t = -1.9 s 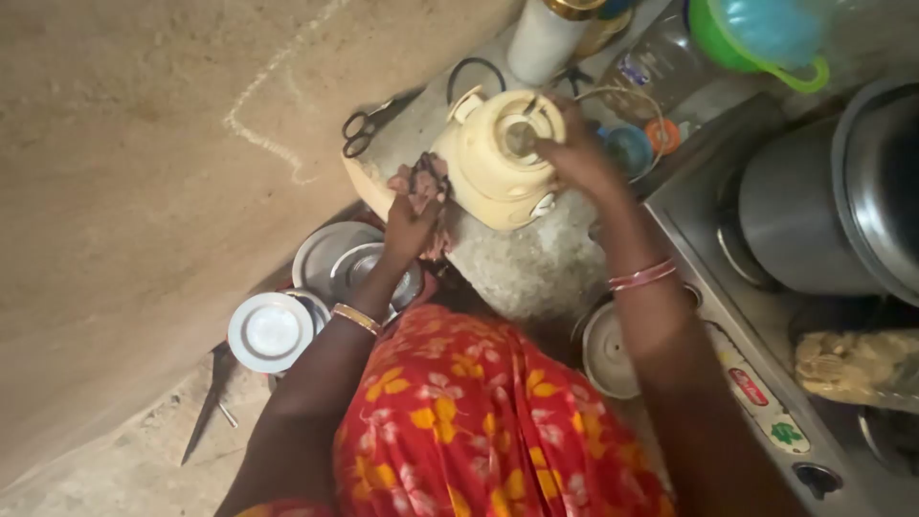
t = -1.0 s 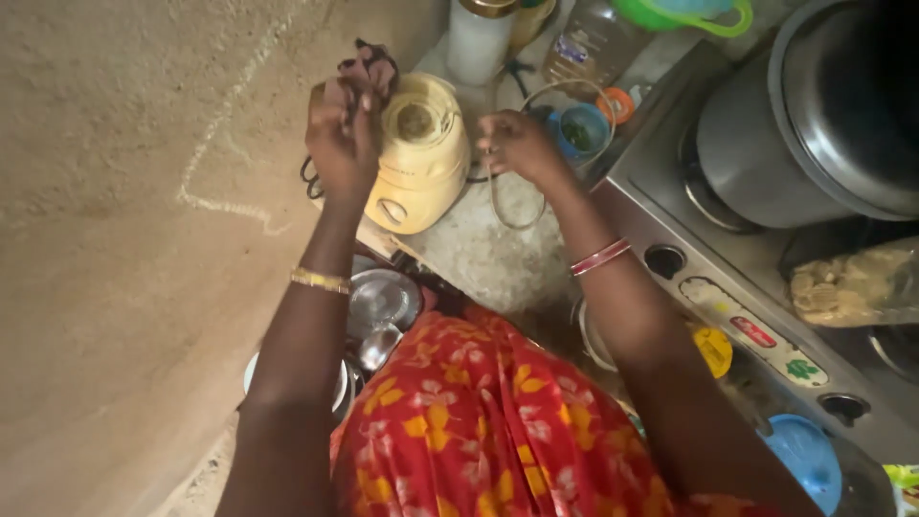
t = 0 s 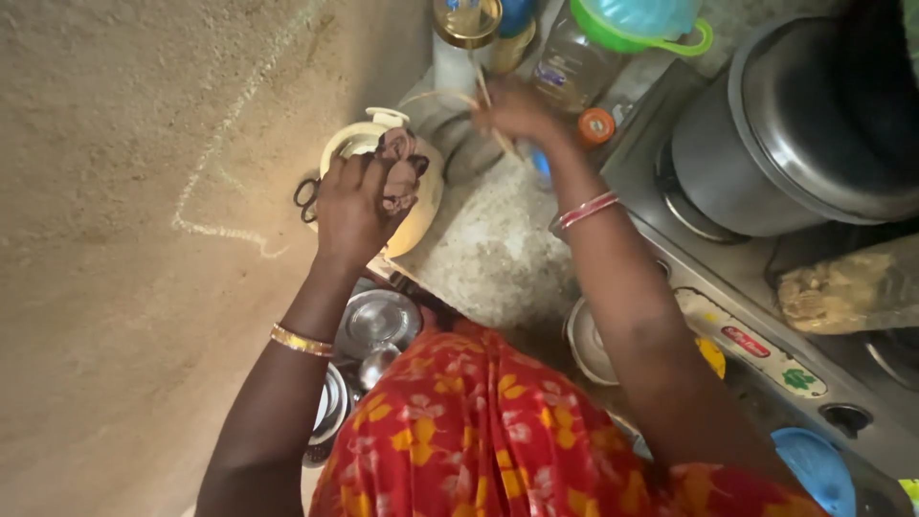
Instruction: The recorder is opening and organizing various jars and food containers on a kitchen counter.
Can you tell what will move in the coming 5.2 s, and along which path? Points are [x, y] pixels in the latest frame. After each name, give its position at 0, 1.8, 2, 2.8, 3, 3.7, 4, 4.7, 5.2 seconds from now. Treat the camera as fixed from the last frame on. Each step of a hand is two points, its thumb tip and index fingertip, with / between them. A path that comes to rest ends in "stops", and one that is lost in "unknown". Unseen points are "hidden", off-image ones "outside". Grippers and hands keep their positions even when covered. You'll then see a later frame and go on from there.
cream mixer grinder base: [388, 187] [375, 234] stops
pinkish-brown cloth rag: [401, 167] [476, 268] stops
cream and black power cord with plug: [481, 101] [453, 126] [480, 161] [218, 361] [136, 398] [274, 279] [434, 236] [423, 153] [462, 265]
left hand: [413, 203]/[390, 159] [342, 35]/[344, 28] [262, 83]/[294, 79] [88, 361]/[103, 308] [51, 445]/[46, 402] [347, 407]/[321, 392] [431, 312]/[443, 295] [418, 164]/[401, 134] [428, 290]/[449, 262]

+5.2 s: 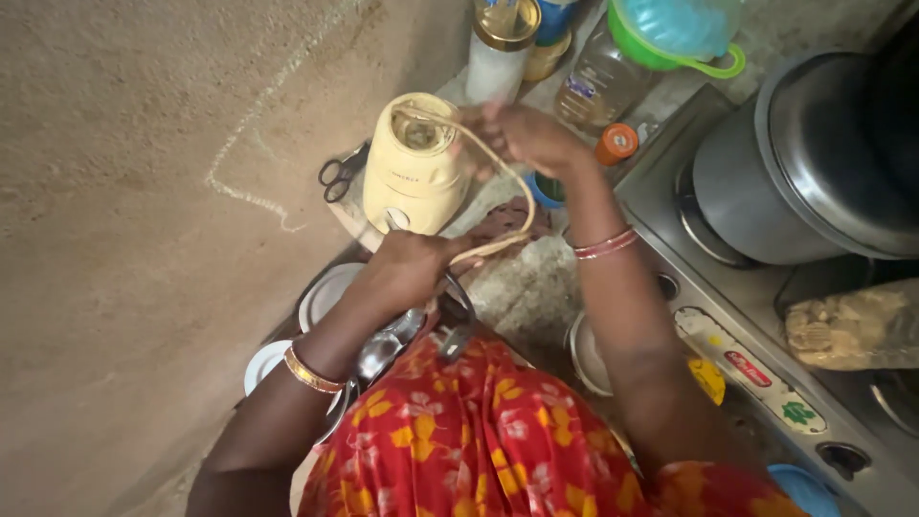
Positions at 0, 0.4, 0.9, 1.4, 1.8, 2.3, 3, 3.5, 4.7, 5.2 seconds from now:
cream and black power cord with plug: [481, 247] [463, 253] [406, 136] [468, 96] [507, 103] [584, 125] [487, 168] [495, 190] [534, 194] [568, 202]
left hand: [445, 269]/[469, 244] [447, 271]/[472, 235] [385, 136]/[376, 120] [446, 31]/[452, 29] [483, 52]/[478, 35] [498, 160]/[500, 108] [366, 130]/[351, 120] [452, 158]/[475, 125] [443, 100]/[443, 102] [548, 238]/[570, 184]
right hand: [491, 119]/[452, 129] [397, 188]/[391, 183] [447, 43]/[430, 45] [468, 133]/[464, 68] [497, 135]/[504, 48] [572, 94]/[588, 50] [501, 112]/[501, 87] [504, 207]/[503, 179] [880, 240]/[850, 265] unknown

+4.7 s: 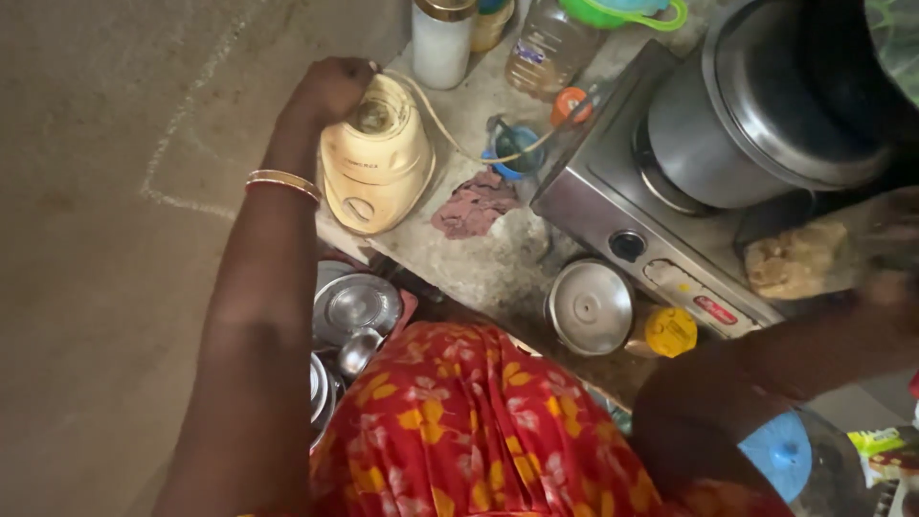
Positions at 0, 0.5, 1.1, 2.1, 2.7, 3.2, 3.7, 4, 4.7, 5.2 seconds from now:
cream and black power cord with plug: [481, 155] [517, 161] [468, 126] [529, 93] [421, 42] [457, 38] [465, 21] outside [554, 8] [532, 112]
left hand: [373, 66]/[374, 70] [502, 200]/[517, 142] [359, 0]/[377, 33] [466, 223]/[473, 209] outside outside unknown

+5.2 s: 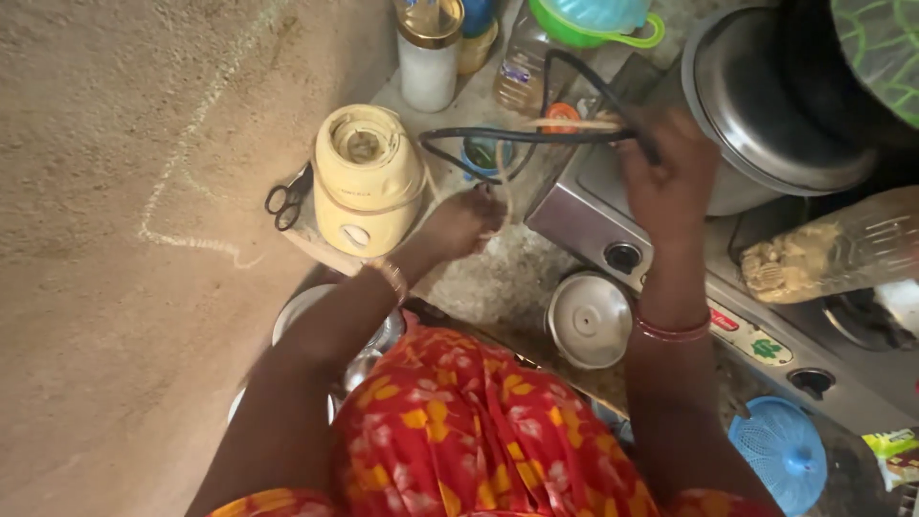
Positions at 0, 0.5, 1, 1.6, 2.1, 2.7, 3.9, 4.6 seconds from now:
cream mixer grinder base: [368, 180] [368, 180] [368, 180] [368, 179] [357, 186] [340, 199] [340, 199] [333, 184]
cream and black power cord with plug: [531, 136] [374, 130] [347, 162] [389, 199] [407, 215] [414, 123] [369, 206] [362, 199]
left hand: [482, 230]/[498, 216] [328, 212]/[357, 208] [286, 179]/[262, 161] [363, 185]/[325, 131] [341, 191]/[302, 146] [318, 224]/[302, 225] [372, 98]/[380, 73] [310, 168]/[300, 122]
right hand: [623, 142]/[620, 114] [390, 167]/[377, 141] [399, 184]/[376, 177] [425, 215]/[424, 195] [455, 173]/[451, 166] [594, 122]/[585, 121] [364, 307]/[355, 305] [351, 95]/[349, 91]

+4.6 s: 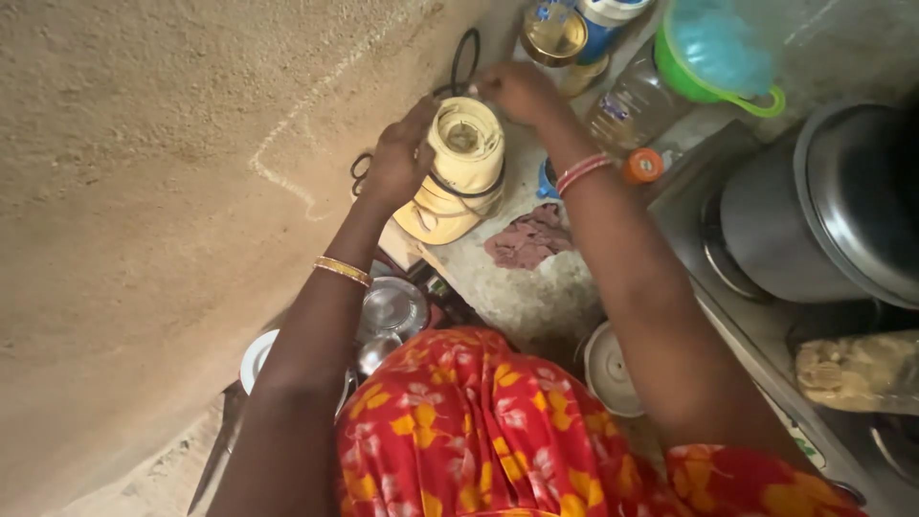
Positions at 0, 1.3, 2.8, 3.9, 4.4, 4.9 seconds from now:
pinkish-brown cloth rag: [528, 238] [528, 238] [723, 159] [755, 122] [598, 98] [540, 38]
cream and black power cord with plug: [459, 190] [461, 195] [476, 231] stops
blue-lidded container with green handles: [717, 55] [717, 55] [717, 55] [551, 129] [509, 106] [518, 132]
left hand: [424, 148]/[430, 103] [453, 200]/[401, 125] [621, 132]/[627, 105] [454, 84]/[487, 73] [445, 74]/[460, 65] [468, 95]/[473, 83]
right hand: [476, 90]/[474, 85] [499, 107]/[501, 92] [731, 139]/[714, 128] [704, 109]/[725, 88] [562, 118]/[567, 90] [514, 67]/[513, 21]

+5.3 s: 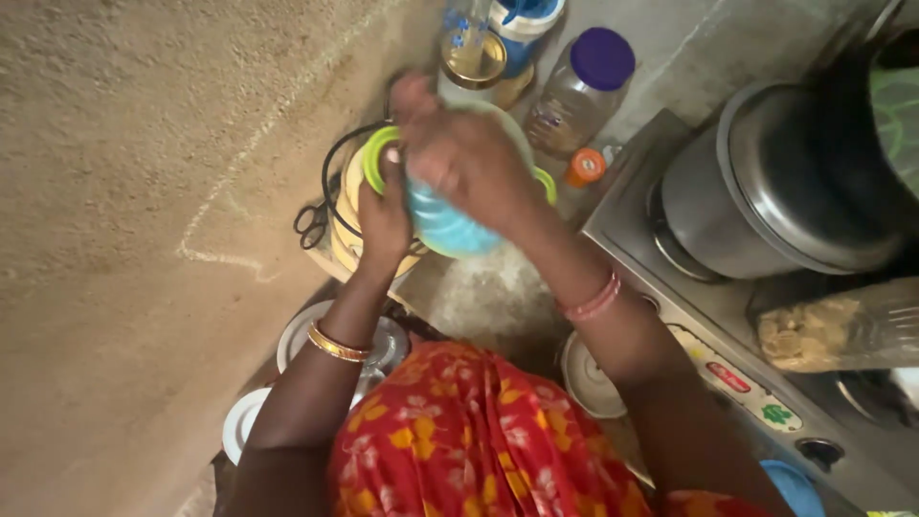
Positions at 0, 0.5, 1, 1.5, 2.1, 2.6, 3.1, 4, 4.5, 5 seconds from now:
pinkish-brown cloth rag: [422, 122] [584, 288] [620, 325] [533, 287] [528, 282] [496, 254] [524, 354] [471, 239] [505, 346] [548, 270]
blue-lidded container with green handles: [464, 182] [510, 312] [522, 301] [507, 292] [499, 287] [501, 287] [503, 283] [496, 290] [495, 276] [496, 296]
left hand: [394, 163]/[404, 145] [464, 280]/[474, 290] [480, 332]/[468, 307] [508, 341]/[492, 258] [507, 337]/[487, 256] [503, 335]/[485, 257] [506, 330]/[484, 252] [509, 330]/[478, 258] [507, 322]/[474, 256] [499, 348]/[515, 275]
right hand: [437, 156]/[422, 126] [590, 271]/[599, 242] [619, 312]/[631, 281] [522, 296]/[527, 270] [521, 303]/[523, 277] [497, 266]/[495, 253] [526, 332]/[531, 309] [484, 250]/[465, 248] [512, 318]/[518, 296] [538, 292]/[545, 264]

